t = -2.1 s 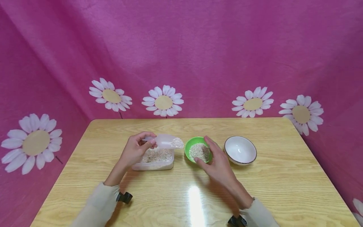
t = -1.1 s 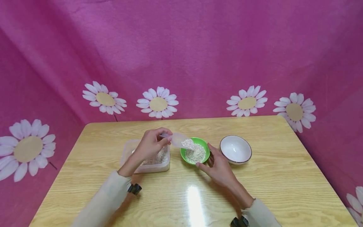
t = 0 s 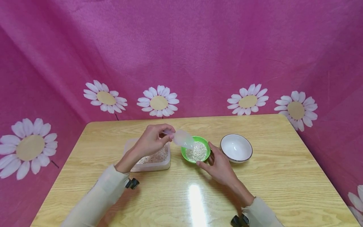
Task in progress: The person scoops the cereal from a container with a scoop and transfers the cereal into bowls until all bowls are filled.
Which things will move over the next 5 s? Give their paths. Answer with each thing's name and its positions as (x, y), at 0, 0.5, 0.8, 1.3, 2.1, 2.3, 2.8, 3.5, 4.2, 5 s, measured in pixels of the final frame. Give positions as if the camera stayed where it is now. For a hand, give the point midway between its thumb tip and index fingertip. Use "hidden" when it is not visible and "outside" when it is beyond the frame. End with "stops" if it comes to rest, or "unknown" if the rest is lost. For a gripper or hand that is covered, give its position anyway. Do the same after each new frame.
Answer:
translucent plastic scoop: (181, 138) (170, 135) (146, 137) (129, 147) (136, 156) (139, 156) (146, 156) (137, 148) (145, 143) (174, 137)
left hand: (177, 134) (164, 131) (142, 134) (125, 142) (135, 151) (139, 152) (144, 153) (130, 146) (138, 141) (166, 135)
right hand: (205, 150) (205, 144) (196, 143) (174, 148) (168, 150) (168, 150) (168, 151) (171, 149) (180, 147) (202, 144)

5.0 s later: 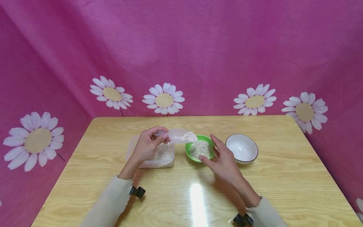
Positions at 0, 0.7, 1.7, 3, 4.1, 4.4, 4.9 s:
translucent plastic scoop: (179, 136) (202, 136) (226, 138) (216, 132) (141, 137) (135, 142) (136, 144)
left hand: (171, 133) (194, 133) (220, 133) (209, 128) (136, 135) (132, 138) (133, 139)
right hand: (207, 144) (233, 142) (248, 149) (250, 147) (191, 146) (181, 149) (173, 150)

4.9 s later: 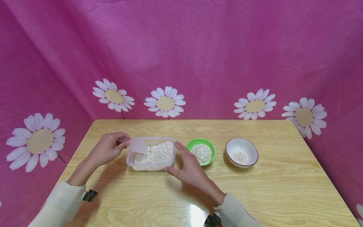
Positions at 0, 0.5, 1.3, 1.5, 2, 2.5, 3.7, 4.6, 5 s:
translucent plastic scoop: (137, 146) (143, 148) (154, 149) (151, 148) (140, 145) (139, 142) (186, 137) (219, 140) (229, 141)
left hand: (134, 142) (141, 145) (152, 146) (148, 145) (136, 143) (134, 141) (180, 134) (213, 135) (223, 137)
right hand: (173, 153) (172, 151) (172, 151) (172, 151) (175, 148) (181, 147) (218, 144) (242, 146) (250, 150)

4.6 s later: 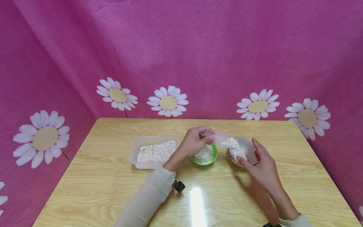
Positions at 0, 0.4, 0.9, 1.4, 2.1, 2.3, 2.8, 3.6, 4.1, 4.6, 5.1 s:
translucent plastic scoop: (222, 139) (232, 141) (237, 143) (236, 139) (200, 134) (185, 135) (157, 136) (139, 141) (145, 149) (155, 149) (156, 149)
left hand: (216, 135) (226, 137) (233, 137) (232, 133) (193, 130) (178, 132) (151, 134) (134, 139) (143, 145) (152, 146) (153, 146)
right hand: (244, 146) (252, 150) (251, 154) (251, 154) (238, 144) (226, 142) (198, 147) (178, 150) stops

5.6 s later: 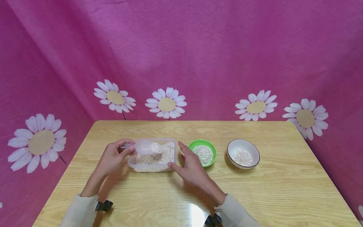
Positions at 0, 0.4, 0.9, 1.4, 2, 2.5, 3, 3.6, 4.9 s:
translucent plastic scoop: (143, 147) (139, 145) (144, 141) (167, 139) (194, 138) (215, 139) (229, 142) (234, 143) (174, 134)
left hand: (139, 145) (133, 144) (138, 140) (161, 137) (187, 135) (208, 135) (222, 137) (229, 135) (167, 132)
right hand: (177, 149) (178, 149) (179, 149) (194, 148) (218, 146) (236, 147) (250, 151) (249, 154) (217, 145)

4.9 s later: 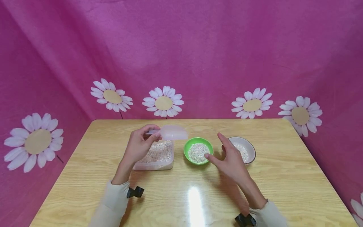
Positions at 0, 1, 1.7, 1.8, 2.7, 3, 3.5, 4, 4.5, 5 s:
translucent plastic scoop: (171, 132) (139, 139) (140, 144) (140, 143) (153, 147) (152, 147) (141, 140) (147, 137) (171, 133) (195, 135)
left hand: (164, 131) (133, 138) (135, 141) (135, 141) (149, 145) (148, 144) (135, 138) (141, 135) (164, 131) (188, 132)
right hand: (214, 142) (171, 149) unknown

